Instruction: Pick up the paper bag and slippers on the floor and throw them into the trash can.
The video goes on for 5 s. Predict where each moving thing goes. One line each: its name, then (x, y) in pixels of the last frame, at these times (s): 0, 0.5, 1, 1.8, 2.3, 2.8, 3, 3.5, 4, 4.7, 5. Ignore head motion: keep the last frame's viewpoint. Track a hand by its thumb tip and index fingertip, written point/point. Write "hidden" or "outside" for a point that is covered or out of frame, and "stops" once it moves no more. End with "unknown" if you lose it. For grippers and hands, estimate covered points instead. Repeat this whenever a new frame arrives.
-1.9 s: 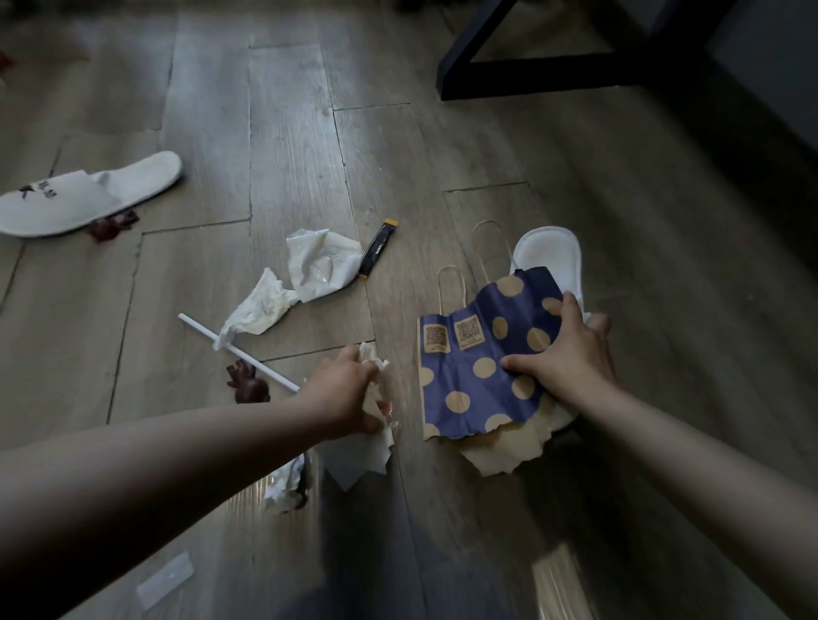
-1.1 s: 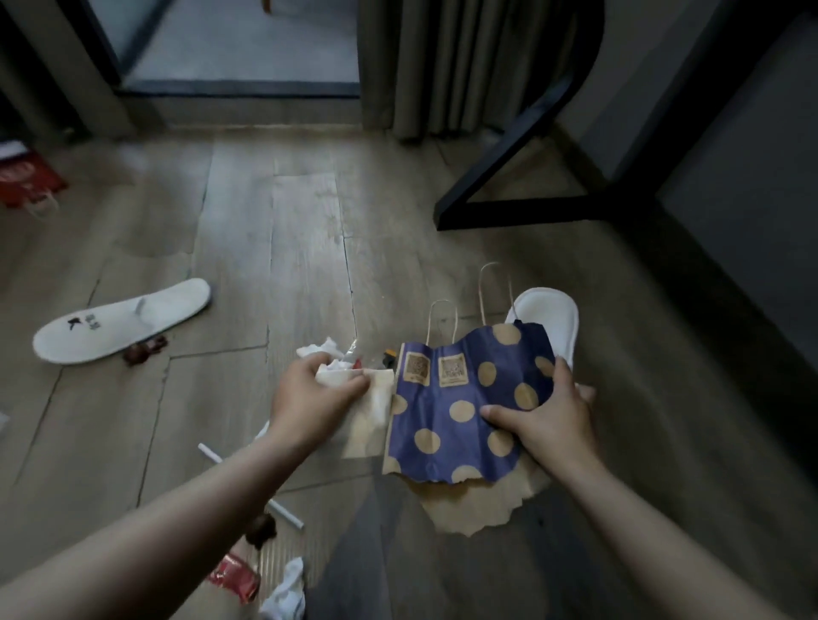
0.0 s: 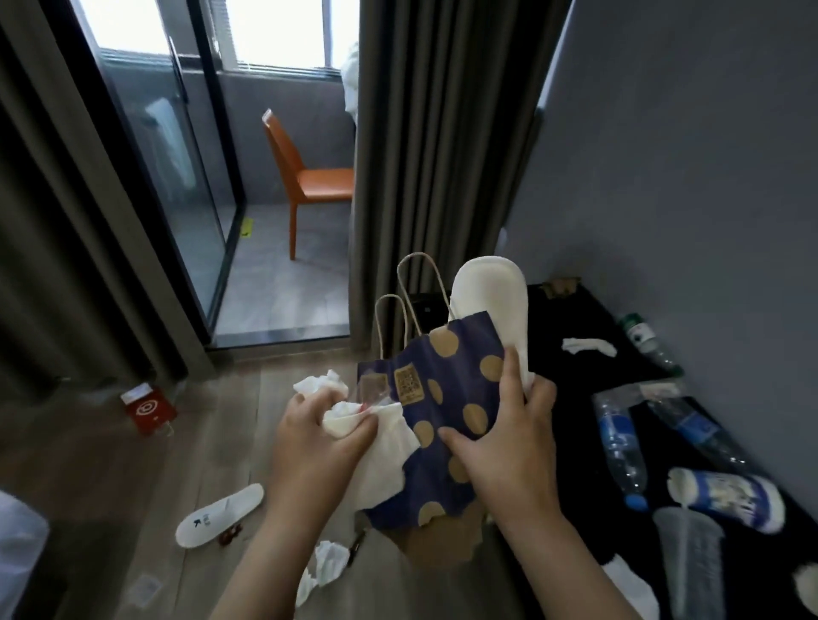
polka-dot paper bag with white slipper: (437, 422) (633, 495) hidden hidden hidden hidden hidden hidden hidden hidden hidden
crumpled white tissue with clear wrapper: (368, 437) (491, 440) outside hidden hidden hidden hidden hidden hidden hidden hidden
left hand: (375, 410)/(359, 403) (511, 405)/(492, 383) outside unknown
right hand: (438, 426)/(517, 341) (627, 504)/outside unknown

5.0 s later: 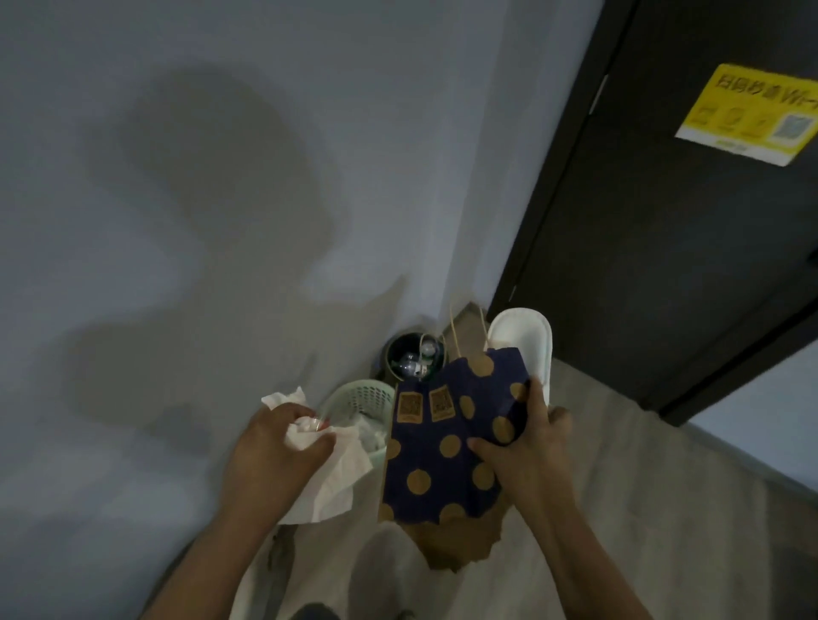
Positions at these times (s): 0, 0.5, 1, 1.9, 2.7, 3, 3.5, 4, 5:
polka-dot paper bag with white slipper: (454, 441) (401, 311) (385, 335) (365, 390) (373, 391) (373, 392) (370, 375) (377, 384) (377, 384)
crumpled white tissue with clear wrapper: (322, 460) (326, 352) (333, 367) (329, 421) (341, 441) (343, 432) (344, 428) (372, 405) (353, 294)
left hand: (329, 433)/(316, 419) (335, 358)/(327, 350) (346, 365)/(335, 362) (337, 418)/(331, 416) (347, 435)/(339, 433) (348, 427)/(341, 425) (348, 422)/(341, 419) (369, 407)/(355, 387) (364, 226)/(358, 216)
right hand: (472, 438)/(536, 374) (427, 370)/(467, 329) (400, 391)/(422, 362) (375, 421)/(380, 400) (391, 430)/(399, 414) (393, 427)/(408, 428) (393, 410)/(392, 409) (400, 413)/(405, 407) (398, 228)/(398, 217)

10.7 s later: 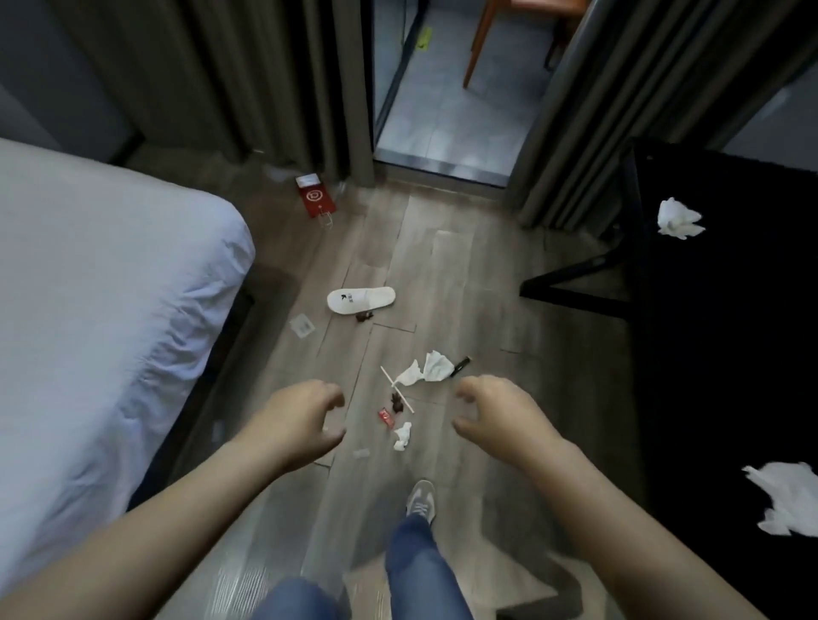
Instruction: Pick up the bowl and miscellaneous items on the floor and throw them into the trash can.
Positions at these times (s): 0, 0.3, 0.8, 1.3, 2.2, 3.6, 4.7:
white round plastic lid: (305, 394) (305, 394) (305, 394) (305, 394) (305, 394) (332, 415) (346, 422)
left hand: (349, 418)/(346, 400) (342, 395)/(341, 385) (305, 413)/(303, 405) (259, 417)/(253, 414) (276, 415)/(257, 401) (337, 430)/(333, 402) (350, 435)/(351, 406)
right hand: (456, 412)/(456, 390) (423, 369)/(423, 357) (347, 393)/(346, 383) (310, 411)/(305, 404) (321, 413)/(316, 404) (363, 441)/(369, 440) (388, 425)/(393, 405)

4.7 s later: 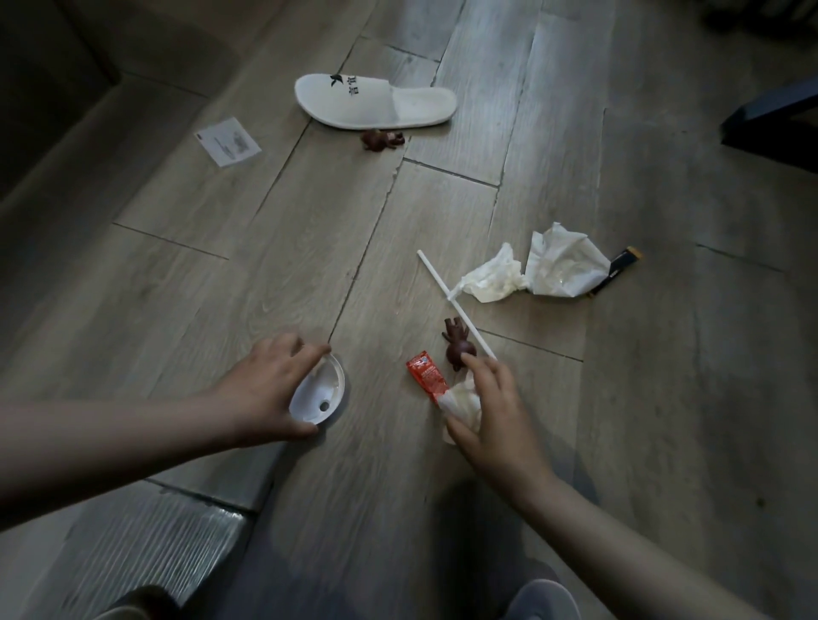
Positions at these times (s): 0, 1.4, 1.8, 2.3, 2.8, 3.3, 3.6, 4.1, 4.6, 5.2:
white round plastic lid: (317, 389) (329, 379) (328, 380) (328, 381) (330, 380) (330, 380) (330, 380) (330, 368) (311, 239) hidden
bunch of straw, red wrapper, brown toy and tissues: (458, 364) (454, 350) (448, 350) (452, 343) (446, 340) (450, 339) (452, 340) (475, 338) (494, 226) hidden
left hand: (323, 429)/(333, 345) (334, 421)/(341, 341) (335, 422)/(341, 343) (337, 424)/(343, 339) (336, 423)/(342, 340) (339, 419)/(343, 336) (337, 420)/(343, 337) (336, 408)/(343, 329) (331, 258)/(311, 206) unknown
right hand: (440, 407)/(459, 350) (420, 380)/(463, 303) (419, 370)/(461, 317) (434, 356)/(454, 340) (437, 349)/(447, 343) (444, 343)/(453, 348) (448, 345)/(454, 351) (457, 348)/(462, 331) (470, 216)/(472, 192) unknown

